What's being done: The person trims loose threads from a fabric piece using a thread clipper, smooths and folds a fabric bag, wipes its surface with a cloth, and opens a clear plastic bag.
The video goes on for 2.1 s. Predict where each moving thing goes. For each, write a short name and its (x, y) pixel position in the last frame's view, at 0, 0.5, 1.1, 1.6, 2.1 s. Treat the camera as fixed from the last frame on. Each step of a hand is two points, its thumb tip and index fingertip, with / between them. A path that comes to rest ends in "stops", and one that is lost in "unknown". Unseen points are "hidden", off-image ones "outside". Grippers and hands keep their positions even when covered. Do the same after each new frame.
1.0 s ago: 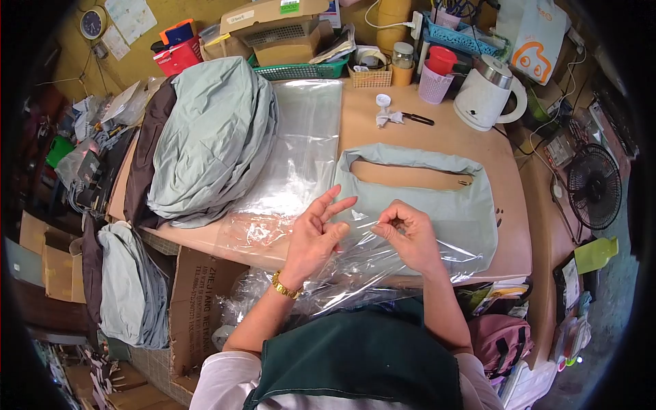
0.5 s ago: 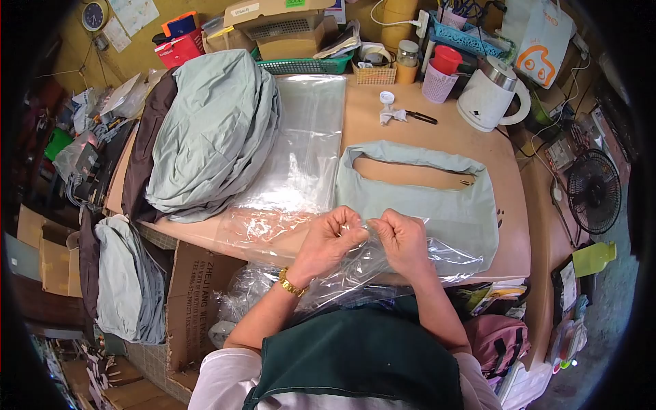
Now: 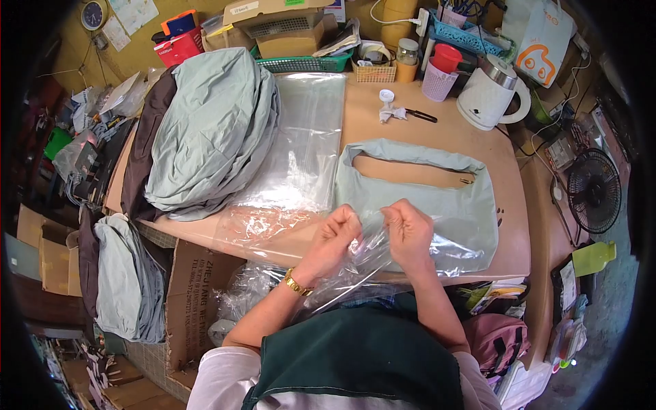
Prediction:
clear plastic bag: (354, 256) (334, 262) (318, 260) (339, 254) (324, 246)
left hand: (359, 219)/(356, 238) (284, 162)/(295, 178) (225, 132)/(231, 151) (267, 182)/(267, 176) (229, 133)/(248, 142)
right hand: (382, 206)/(388, 216) (396, 308)/(401, 293) (448, 333)/(442, 318) (462, 256)/(458, 259) (420, 290)/(421, 290)

